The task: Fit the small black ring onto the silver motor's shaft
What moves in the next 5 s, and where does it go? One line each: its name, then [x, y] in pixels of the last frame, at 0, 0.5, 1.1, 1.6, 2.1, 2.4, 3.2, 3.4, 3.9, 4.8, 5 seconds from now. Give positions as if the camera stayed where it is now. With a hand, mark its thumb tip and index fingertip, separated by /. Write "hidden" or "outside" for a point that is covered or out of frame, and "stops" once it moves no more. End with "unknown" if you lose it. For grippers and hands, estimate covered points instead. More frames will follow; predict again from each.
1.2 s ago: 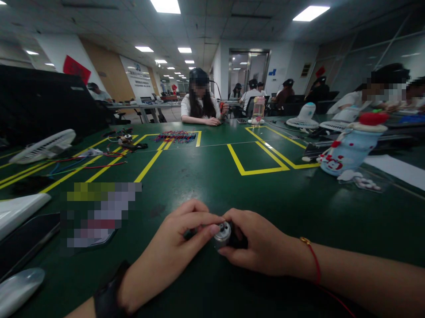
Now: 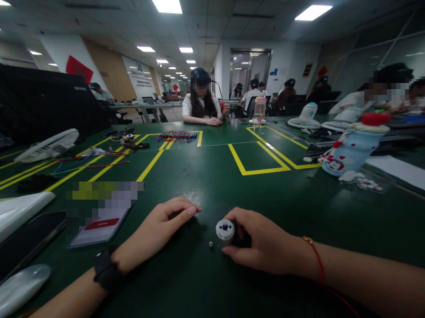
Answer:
small dark metal ring: [211, 245] [211, 245] [221, 224] [224, 227] [224, 227] [224, 227] [224, 225] [210, 221] [211, 243] [211, 243] [215, 233]
left hand: [196, 209]/[203, 214] [207, 260]/[213, 240] [218, 225]/[224, 226] [204, 215]/[211, 215] [187, 199]/[192, 204] [186, 199]/[191, 203] [222, 223]/[228, 224] [209, 222]/[215, 221] [207, 231]/[216, 226] [211, 248]/[214, 240] [214, 235]/[217, 236]

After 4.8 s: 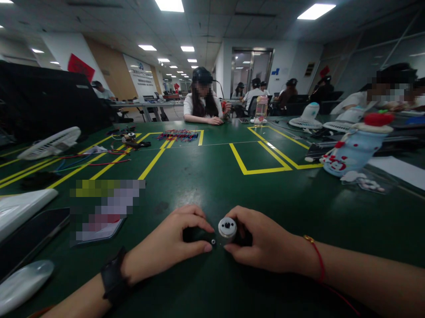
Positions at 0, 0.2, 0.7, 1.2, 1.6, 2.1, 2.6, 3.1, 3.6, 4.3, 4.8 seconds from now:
small dark metal ring: [213, 241] [217, 232] [224, 223] [225, 226] [225, 226] [225, 225] [213, 234] [212, 243] stops
left hand: [212, 246]/[216, 238] [216, 233]/[219, 235] [220, 225]/[231, 224] [195, 200]/[199, 204] [187, 195]/[192, 198] [221, 224]/[230, 227] [210, 234]/[216, 236] [199, 212]/[204, 215] [168, 190]/[158, 183] [191, 210]/[191, 200] [209, 247]/[214, 244]

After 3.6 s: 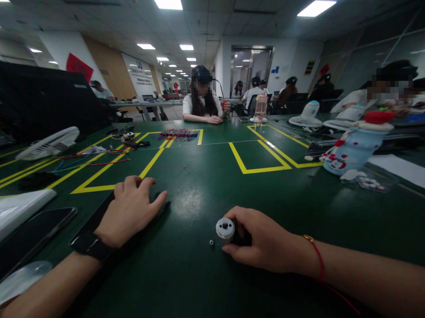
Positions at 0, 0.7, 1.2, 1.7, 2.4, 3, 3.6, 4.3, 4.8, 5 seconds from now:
small dark metal ring: [211, 242] [211, 242] [211, 242] [222, 222] [223, 226] [223, 226] [218, 218] [214, 241] stops
left hand: [166, 190]/[156, 183] [190, 209]/[189, 200] [208, 247]/[213, 243] [214, 224]/[226, 221] [203, 214]/[209, 219] [201, 211]/[207, 211] [212, 217]/[218, 220] [202, 214]/[206, 220] [203, 234]/[207, 223] [214, 250]/[218, 239]

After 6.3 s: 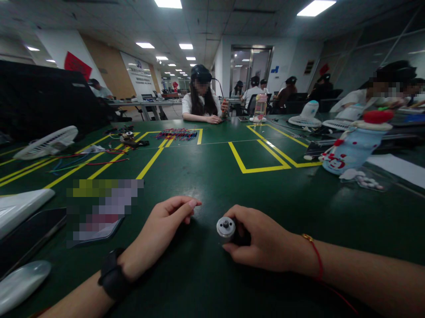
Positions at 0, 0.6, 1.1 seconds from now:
small dark metal ring: [226, 223] [226, 223] [214, 214]
left hand: [196, 201]/[201, 204] [220, 235]/[227, 207] [208, 214]/[213, 217]

